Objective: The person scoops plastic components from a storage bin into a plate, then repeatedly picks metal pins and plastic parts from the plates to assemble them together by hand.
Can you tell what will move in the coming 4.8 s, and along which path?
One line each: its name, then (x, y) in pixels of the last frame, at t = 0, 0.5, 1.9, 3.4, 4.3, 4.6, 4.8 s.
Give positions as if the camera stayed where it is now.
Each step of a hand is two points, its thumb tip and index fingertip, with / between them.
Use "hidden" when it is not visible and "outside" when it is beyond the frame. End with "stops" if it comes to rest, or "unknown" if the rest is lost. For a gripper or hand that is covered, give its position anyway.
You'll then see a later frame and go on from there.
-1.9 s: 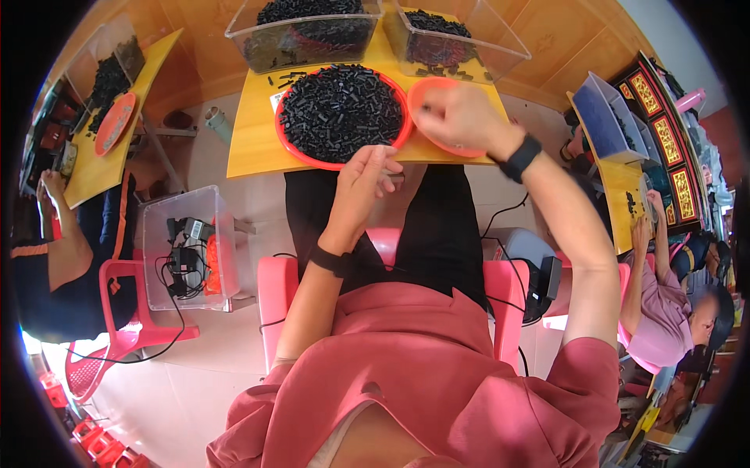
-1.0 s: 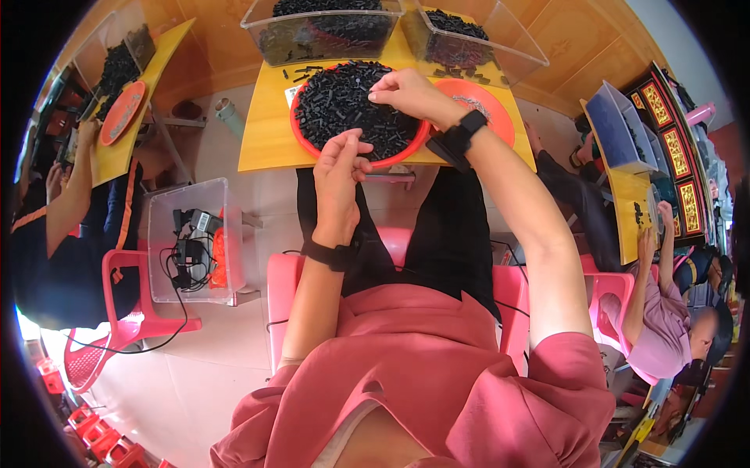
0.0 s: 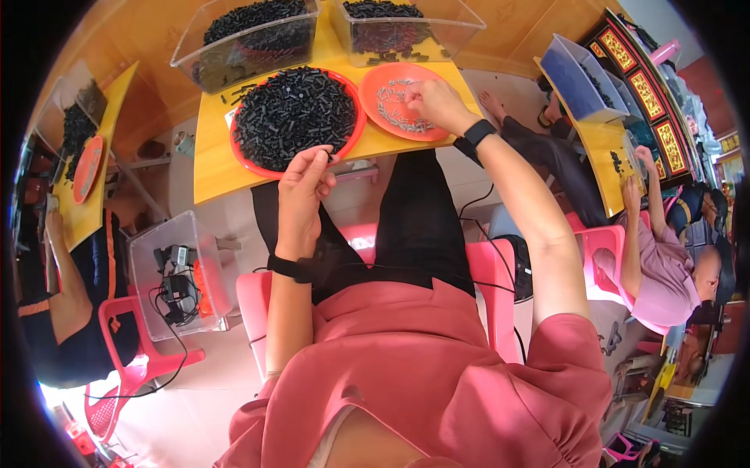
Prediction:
right hand: (413, 105)/(413, 104) (411, 99)/(410, 97) (399, 112)/(403, 108) (315, 113)/(317, 106) (342, 165)/(341, 161) (342, 163)/(343, 148) (341, 164)/(346, 142)

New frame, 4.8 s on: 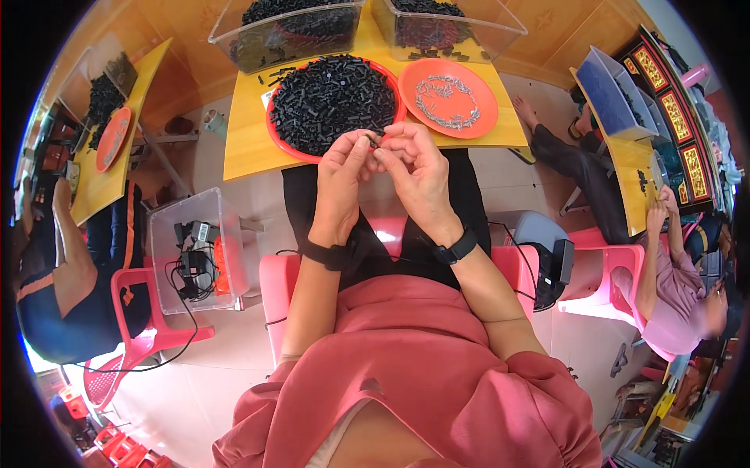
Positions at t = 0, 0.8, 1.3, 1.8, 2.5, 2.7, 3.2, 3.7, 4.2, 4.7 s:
small black plastic part: (375, 139) (382, 143) (385, 144) (399, 161) (406, 158) (413, 167) (414, 141) hidden hidden hidden
left hand: (363, 138)/(375, 138) (375, 141)/(386, 143) (378, 144)/(392, 157) (391, 151)/(399, 170) (397, 151)/(409, 169) (403, 154)/(414, 173) (379, 142)/(395, 148) (218, 462)/(235, 443) (221, 460)/(261, 448) (223, 464)/outside
right hand: (381, 154)/(387, 132) (388, 157)/(402, 133) (386, 164)/(392, 133) (403, 167)/(411, 148) (406, 170)/(424, 159) (409, 172)/(432, 162) (412, 154)/(437, 147) (381, 136)/(389, 150) (364, 213)/(376, 219) (361, 219)/(371, 223)

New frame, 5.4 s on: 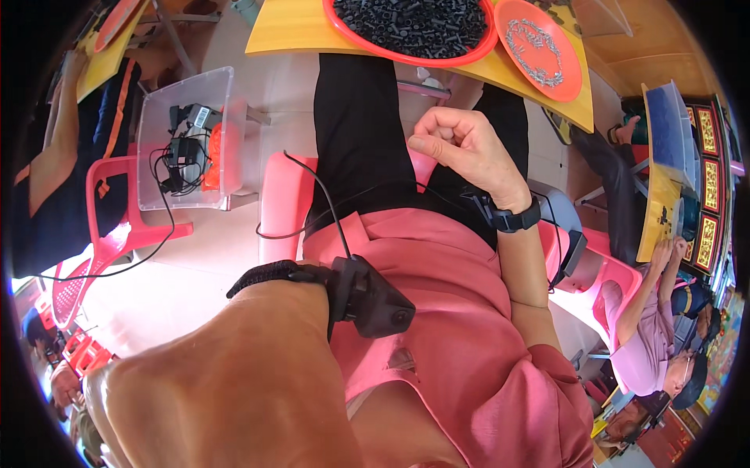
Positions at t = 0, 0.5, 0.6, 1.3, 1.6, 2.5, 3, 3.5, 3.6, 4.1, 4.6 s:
small black plastic part: hidden hidden hidden (400, 14) (437, 29) (432, 29) (441, 37) (458, 42) (460, 43) stops
left hand: (160, 453)/(203, 424) (40, 193)/(122, 207) (122, 30)/(185, 55) (387, 7)/(394, 2) (416, 23)/(426, 21) (418, 25)/(432, 16) (421, 27)/(432, 15) (440, 42)/(447, 28) (444, 43)/(451, 31) (455, 48)/(456, 36) (448, 39)/(459, 33)
right hand: (412, 143)/(422, 149) (423, 10)/(433, 12) outside (415, 16)/(422, 14) (474, 40)/(473, 35) (529, 54)/(531, 55) (464, 49)/(470, 40) (490, 40)/(493, 20) (490, 40)/(492, 19) (485, 51)/(488, 29) (477, 45)/(478, 39)

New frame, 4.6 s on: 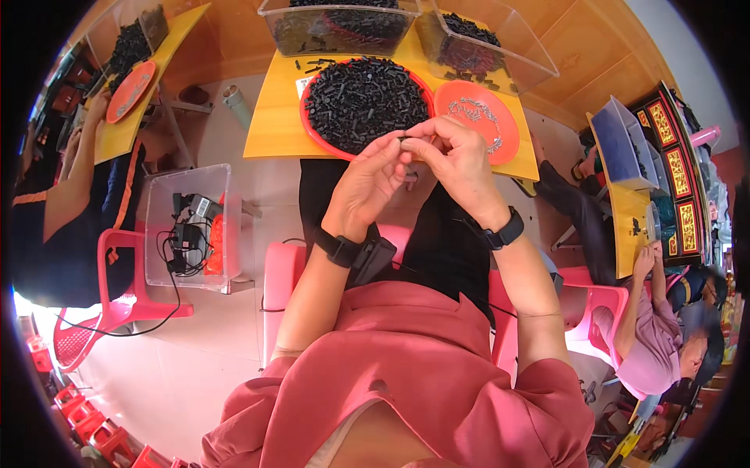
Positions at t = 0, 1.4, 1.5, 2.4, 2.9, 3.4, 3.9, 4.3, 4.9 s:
small black plastic part: (403, 139) (332, 120) (329, 120) (329, 120) (343, 122) (371, 128) (377, 130) (380, 135) (389, 144)
left hand: (391, 141)/(401, 133) (318, 123)/(325, 116) (316, 124)/(323, 116) (317, 123)/(322, 117) (329, 122)/(336, 114) (359, 126)/(363, 116) (367, 128)/(369, 112) (373, 134)/(374, 118) (380, 143)/(383, 129)
right hand: (412, 143)/(412, 137) (377, 100)/(373, 96) (377, 100)/(369, 93) (376, 101)/(379, 98) (382, 108)/(380, 99) (388, 136)/(393, 107) (388, 143)/(413, 108) (389, 147)/(419, 117) (396, 160)/(424, 129)

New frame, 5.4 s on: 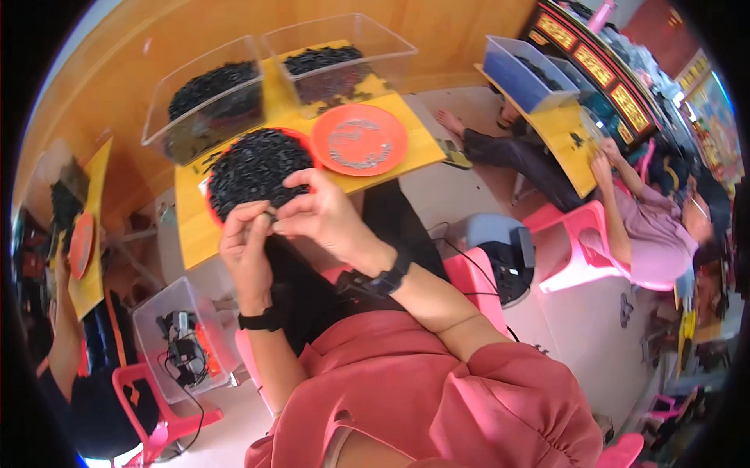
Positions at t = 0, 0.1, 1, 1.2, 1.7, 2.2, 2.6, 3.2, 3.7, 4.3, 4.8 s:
small black plastic part: (271, 214) (264, 211) (268, 208) (275, 210) (296, 207) (317, 213) (316, 213) (315, 207) (316, 154) hidden hidden
left hand: (264, 216)/(264, 206) (257, 215)/(256, 205) (262, 212)/(258, 195) (267, 209)/(266, 189) (291, 205)/(307, 208) (309, 207)/(321, 220) (306, 206)/(322, 215) (298, 203)/(320, 209) (285, 202)/(302, 202) outside outside
right hand: (281, 226)/(288, 188) (273, 226)/(284, 182) (280, 220)/(275, 190) (282, 226)/(268, 198) (304, 216)/(298, 195) (321, 221)/(334, 198) (319, 223)/(330, 202) (314, 222)/(333, 202) (311, 162)/(335, 150) (342, 212)/(345, 214) (341, 260)/(341, 258)

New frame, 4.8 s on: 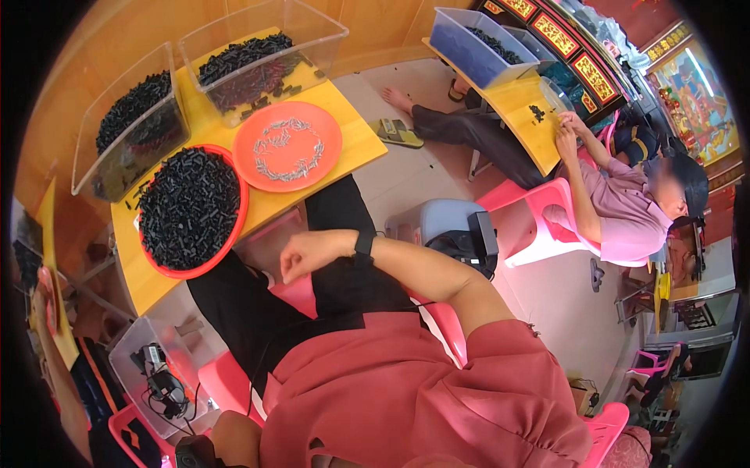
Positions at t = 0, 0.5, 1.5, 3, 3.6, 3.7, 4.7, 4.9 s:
small black plastic part: hidden hidden hidden (222, 222) (218, 224) (214, 222) (204, 222) (203, 223)
right hand: (287, 282)/(287, 277) (284, 256)/(287, 260) (253, 199)/(255, 194) (241, 200)/(242, 190) (274, 162)/(274, 158) (275, 163)/(275, 158) (211, 221)/(209, 205) (208, 224)/(209, 206)

